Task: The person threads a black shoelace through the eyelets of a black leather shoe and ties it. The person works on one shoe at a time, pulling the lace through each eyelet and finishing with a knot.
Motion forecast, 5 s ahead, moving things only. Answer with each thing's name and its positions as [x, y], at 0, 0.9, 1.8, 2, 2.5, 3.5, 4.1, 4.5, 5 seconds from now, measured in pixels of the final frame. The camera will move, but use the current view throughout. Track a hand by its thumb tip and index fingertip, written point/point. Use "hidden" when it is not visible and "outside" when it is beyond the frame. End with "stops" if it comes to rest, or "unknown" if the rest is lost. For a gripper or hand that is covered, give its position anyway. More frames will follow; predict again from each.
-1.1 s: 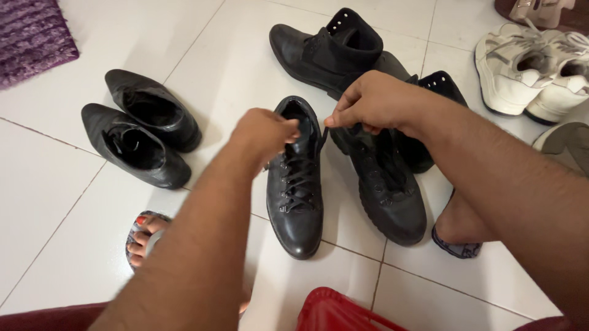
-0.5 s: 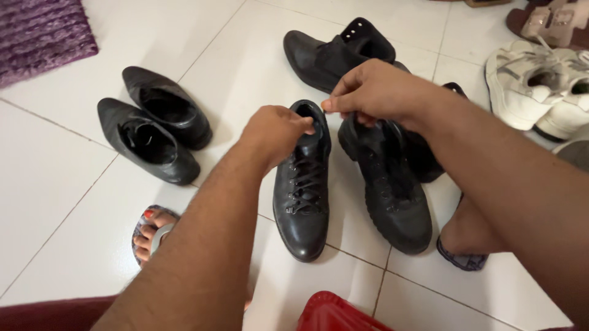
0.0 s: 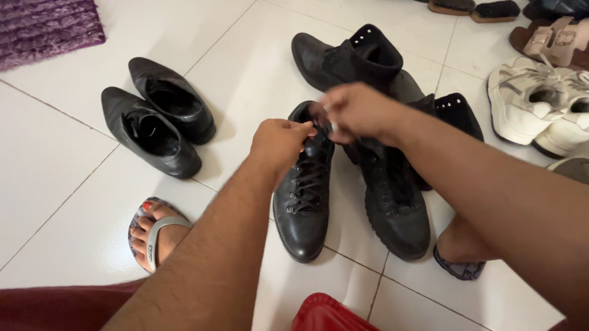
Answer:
black leather lace-up shoe: [303, 184] [286, 189] [314, 201] stops
black shoelace: [307, 173] [307, 190] [317, 175] [319, 173] [317, 170] [312, 171] [321, 169] [316, 173] [315, 171]
left hand: [311, 125]/[313, 137] [333, 143]/[332, 154] [328, 152]/[327, 158] [330, 153]/[327, 161] [288, 167]/[268, 181] [292, 169]/[295, 172] [328, 161]/[320, 159] [319, 160]/[311, 163] [321, 161]/[306, 163]
right hand: [331, 128]/[314, 122] [306, 202]/[318, 193] [330, 169]/[348, 174] [326, 174]/[327, 167] [361, 134]/[365, 141] [327, 168]/[324, 164] [333, 156]/[330, 156] [330, 179]/[320, 178] [323, 173]/[323, 166]

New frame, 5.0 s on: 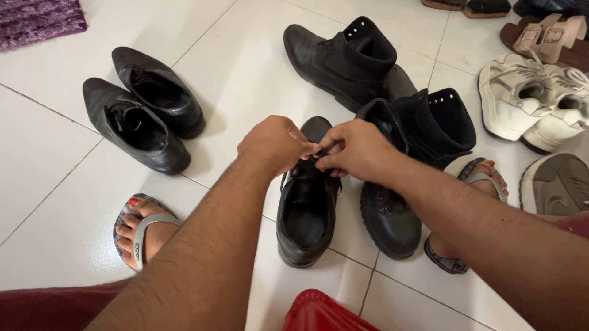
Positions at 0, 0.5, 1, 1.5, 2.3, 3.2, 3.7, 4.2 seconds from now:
black shoelace: [311, 163] [314, 157] [315, 161] [314, 166] [314, 166] [316, 169] [322, 162] [326, 152]
left hand: [317, 153]/[302, 154] [305, 150]/[302, 150] [310, 148]/[304, 150] [282, 176]/[281, 170] [300, 185]/[287, 175] [315, 136]/[319, 160] [318, 143]/[320, 151] [322, 148]/[329, 154]
right hand: [319, 164]/[319, 157] [381, 127]/[380, 116] [332, 170]/[333, 155] [365, 185]/[368, 185] [326, 196]/[337, 188] [343, 178]/[346, 182] [348, 168]/[352, 167] [331, 149]/[329, 140]

